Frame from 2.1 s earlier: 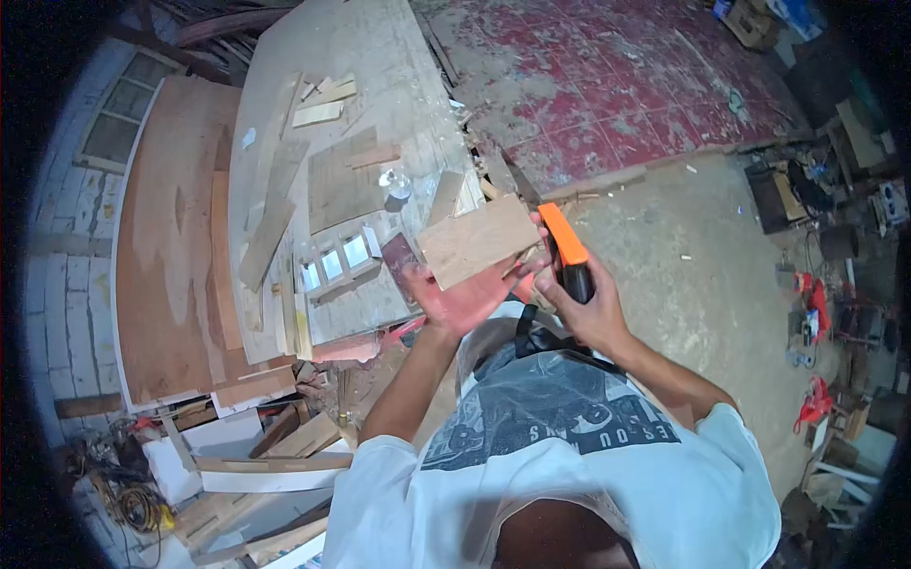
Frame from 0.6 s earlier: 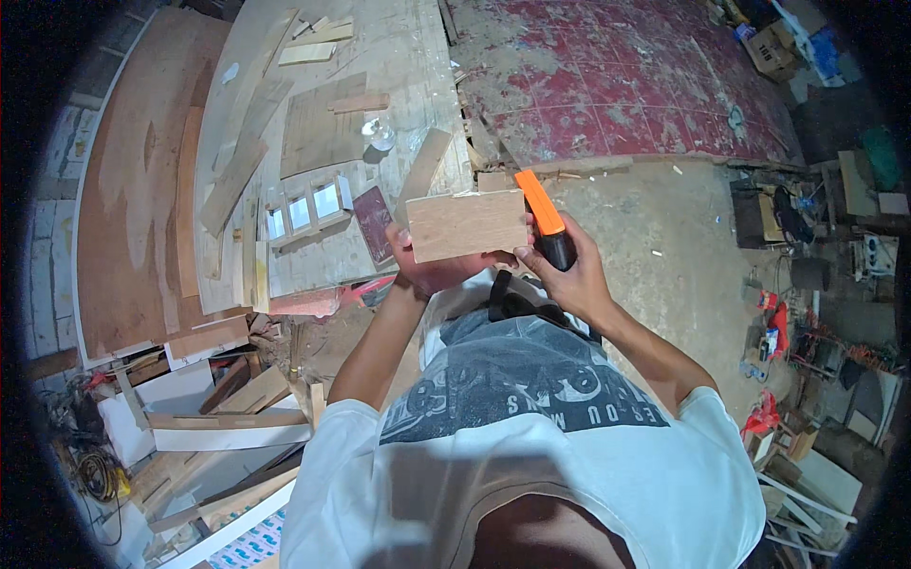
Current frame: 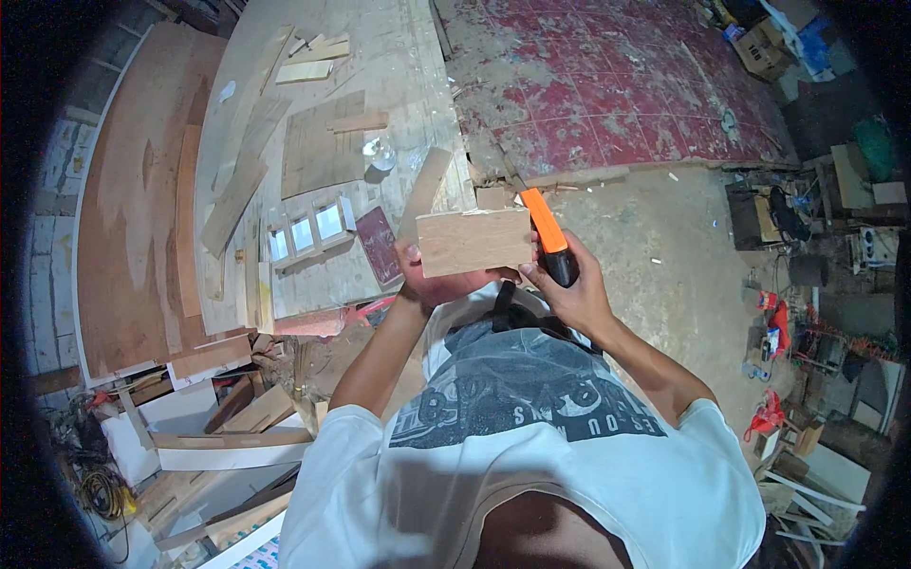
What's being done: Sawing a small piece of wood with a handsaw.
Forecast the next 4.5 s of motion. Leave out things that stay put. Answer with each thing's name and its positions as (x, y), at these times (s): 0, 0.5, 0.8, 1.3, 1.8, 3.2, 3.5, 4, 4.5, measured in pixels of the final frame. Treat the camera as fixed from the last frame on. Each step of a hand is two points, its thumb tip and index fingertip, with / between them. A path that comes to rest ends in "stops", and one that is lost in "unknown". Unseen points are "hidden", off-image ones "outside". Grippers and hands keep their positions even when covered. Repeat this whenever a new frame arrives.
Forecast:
handsaw with orange and black handle: (542, 220) (555, 224) (574, 222) (591, 232) (598, 237) (520, 244) (517, 235) (506, 235) (502, 238)
small stacked plywood block: (475, 242) (495, 246) (527, 239) (550, 253) (555, 254) (487, 254) (487, 242) (472, 240) (472, 241)
left hand: (416, 241)/(500, 213) (434, 258)/(486, 222) (521, 303)/(512, 240) (543, 303)/(535, 257) (544, 303)/(543, 256) (446, 281)/(453, 225) (445, 265)/(457, 213) (464, 269)/(455, 212) (469, 270)/(463, 211)
right hand: (523, 269)/(531, 240) (537, 267)/(544, 243) (559, 263)/(572, 251) (578, 272)/(585, 264) (585, 275)/(593, 268) (504, 255)/(516, 249) (501, 246)/(516, 233) (490, 244)/(498, 237) (488, 249)/(494, 244)

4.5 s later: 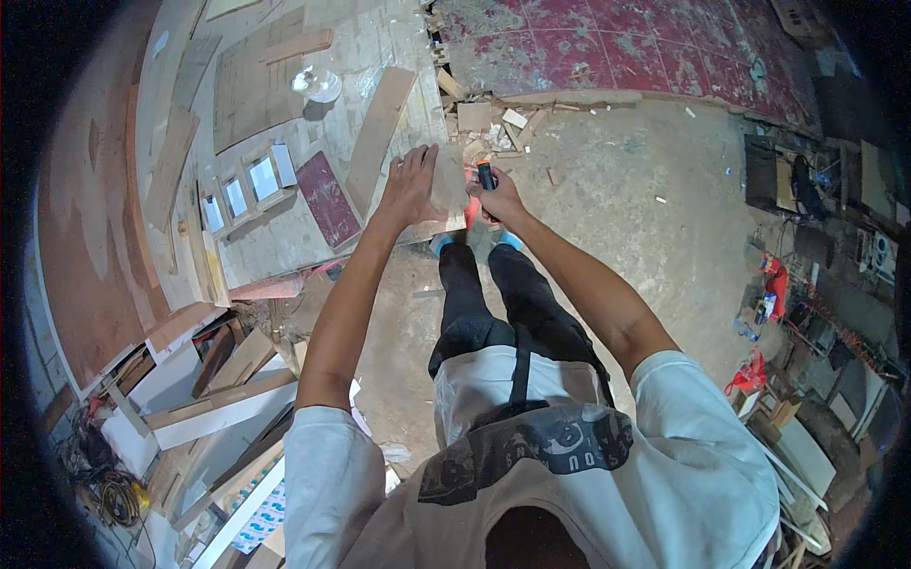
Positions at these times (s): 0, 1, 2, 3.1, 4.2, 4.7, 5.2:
handsaw with orange and black handle: (485, 175) (481, 176) (494, 145) (475, 144) (463, 151) (487, 161) (474, 151)
left hand: (441, 219)/(433, 145) (440, 141)/(437, 138) (444, 134)/(439, 135) (446, 137)/(440, 135) (445, 143)/(439, 134) (465, 141)/(458, 137) (440, 126)/(435, 130)
right hand: (467, 189)/(475, 182) (461, 190)/(472, 176) (483, 175)/(490, 160) (449, 128)/(453, 129) (446, 133)/(444, 139) (465, 139)/(464, 154) (453, 139)/(455, 139)

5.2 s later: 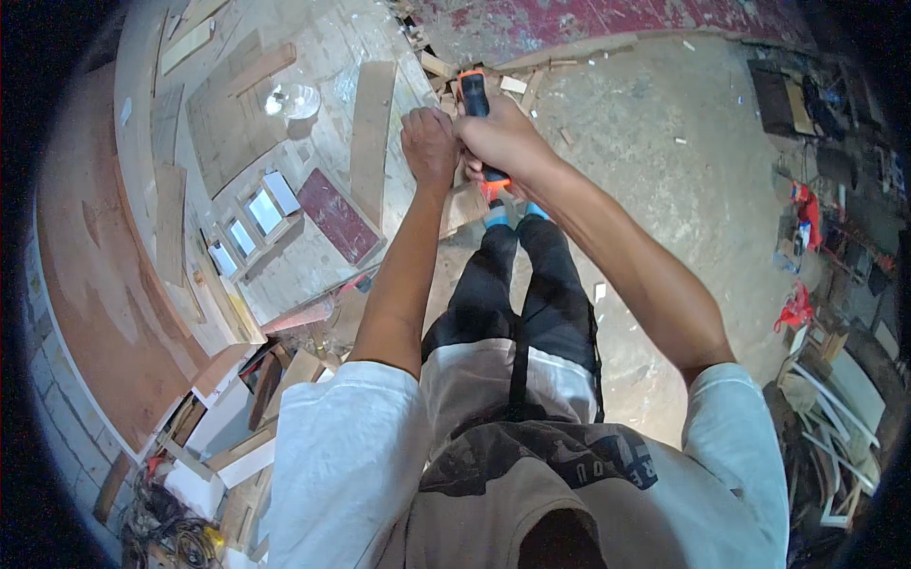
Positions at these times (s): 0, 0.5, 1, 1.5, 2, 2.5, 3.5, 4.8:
handsaw with orange and black handle: (483, 135) (470, 137) (485, 138) (444, 139) (464, 131) (475, 135) (482, 123) (482, 130)
small stacked plywood block: (460, 171) (466, 177) (472, 179) (439, 186) (462, 176) (461, 175) (478, 164) (467, 169)
left hand: (439, 114)/(435, 118) (465, 130)/(457, 119) (455, 129)/(451, 116) (420, 136)/(417, 133) (446, 128)/(442, 124) (441, 121)/(439, 123) (463, 112)/(460, 110) (453, 118)/(448, 120)
right hand: (456, 127)/(458, 127) (452, 125)/(455, 132) (458, 130)/(464, 130) (411, 122)/(419, 135) (442, 117)/(447, 128) (453, 122)/(455, 130) (466, 106)/(469, 117) (452, 120)/(463, 126)

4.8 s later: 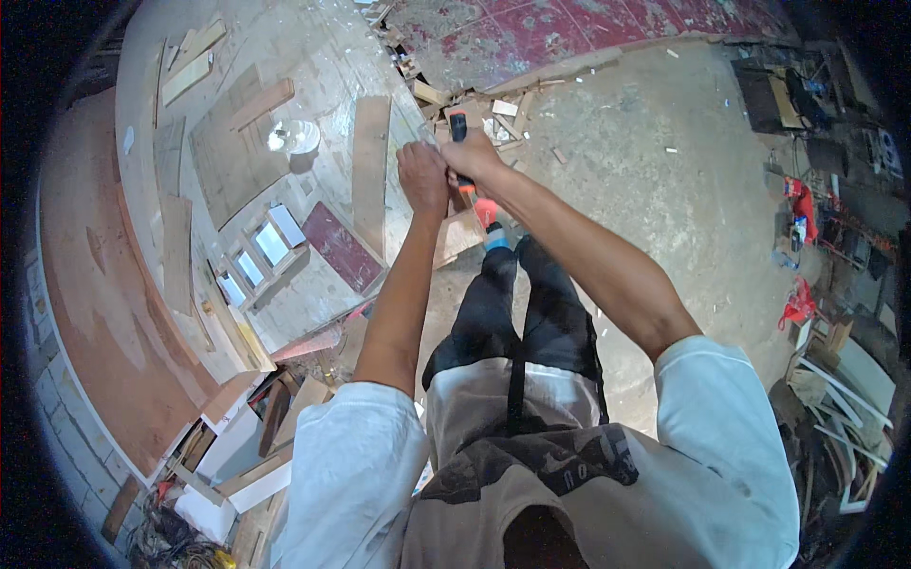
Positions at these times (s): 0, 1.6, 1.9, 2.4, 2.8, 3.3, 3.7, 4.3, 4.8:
handsaw with orange and black handle: (463, 159) (459, 160) (442, 156) (457, 168) (456, 159) (464, 160) (491, 172) (501, 199) (482, 186)
left hand: (435, 149)/(430, 151) (430, 148)/(428, 152) (426, 153)/(423, 151) (436, 148)/(430, 149) (432, 160)/(426, 154) (431, 150)/(427, 151) (420, 146)/(417, 153) (428, 147)/(413, 150) (436, 167)/(404, 162)
right hand: (434, 152)/(444, 156) (439, 144)/(444, 154) (425, 149)/(433, 163) (439, 150)/(443, 160) (426, 152)/(432, 163) (447, 166)/(448, 173) (472, 174)/(473, 173) (480, 207)/(491, 196) (464, 211)/(469, 193)

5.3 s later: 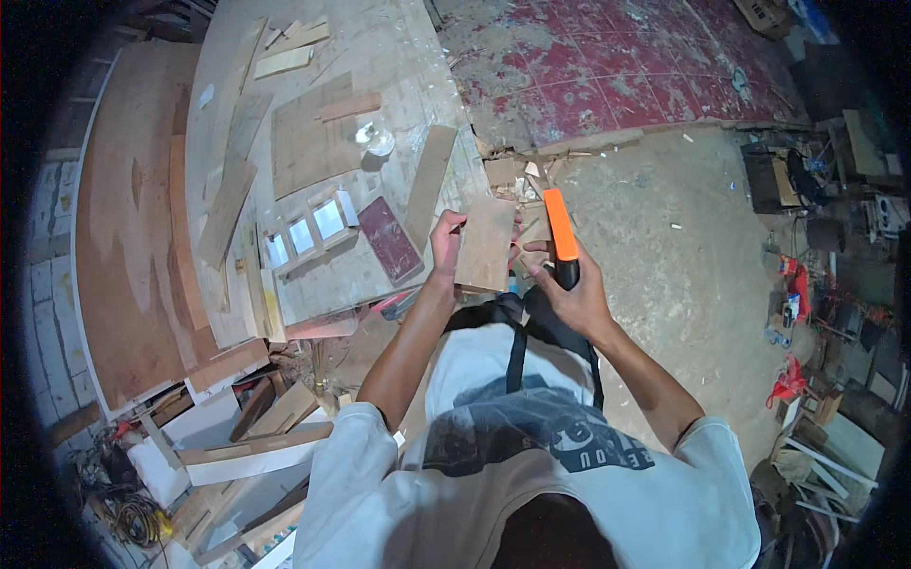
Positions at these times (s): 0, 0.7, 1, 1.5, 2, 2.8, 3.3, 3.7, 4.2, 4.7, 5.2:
handsaw with orange and black handle: (559, 225) (554, 239) (568, 227) (574, 228) (604, 237) (626, 240) (624, 245) (621, 232) (600, 235) (591, 241) (578, 235)
small stacked plywood block: (485, 245) (492, 263) (511, 260) (525, 244) (548, 245) (593, 244) (581, 249) (563, 244) (554, 246) (541, 246) (523, 248)
left hand: (460, 212)/(509, 202) (456, 236)/(513, 199) (484, 241)/(521, 196) (515, 226)/(507, 185) (556, 257)/(525, 185) (576, 236)/(560, 183) (576, 246)/(560, 211) (574, 244)/(560, 222) (569, 235)/(546, 210) (553, 232)/(522, 208) (532, 232)/(495, 212)
right hand: (533, 266)/(539, 244) (528, 294)/(536, 257) (537, 286)/(546, 246) (542, 298)/(555, 255) (568, 294)/(579, 261) (597, 286)/(599, 252) (601, 285)/(598, 260) (593, 271)/(605, 257) (581, 277)/(589, 267) (573, 284)/(575, 263) (548, 279)/(563, 259)

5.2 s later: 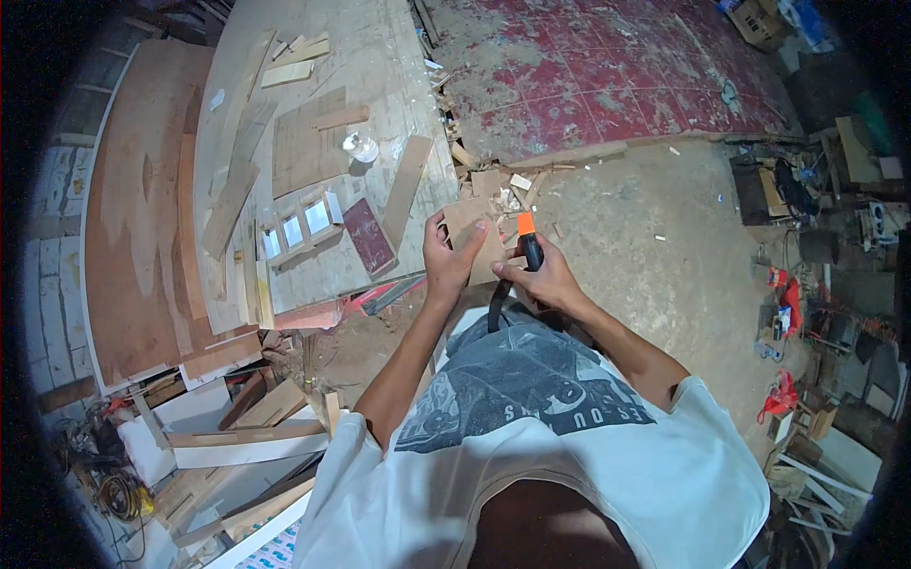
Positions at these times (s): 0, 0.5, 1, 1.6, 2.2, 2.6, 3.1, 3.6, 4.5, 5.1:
handsaw with orange and black handle: (527, 229) (494, 226) (483, 224) (506, 187) (484, 151) (491, 187) (480, 189) (477, 182) stops
small stacked plywood block: (475, 240) (455, 227) (462, 222) (464, 227) (468, 229) (471, 230) (468, 230) (468, 233) (465, 235) (461, 244)
left hand: (483, 226)/(454, 209) (460, 213)/(445, 214) (461, 186)/(456, 181) (460, 185)/(456, 189) (460, 186)/(456, 191) (461, 188)/(458, 193) (460, 187)/(457, 194) (460, 189)/(458, 195) (468, 202)/(462, 198) (457, 202)/(454, 198)
right hand: (496, 268)/(515, 252) (470, 242)/(484, 235) (468, 235)/(490, 231) (476, 220)/(479, 186) (455, 158)/(466, 145) (470, 177)/(476, 176) (463, 183)/(465, 183) (457, 179)/(462, 178) stops

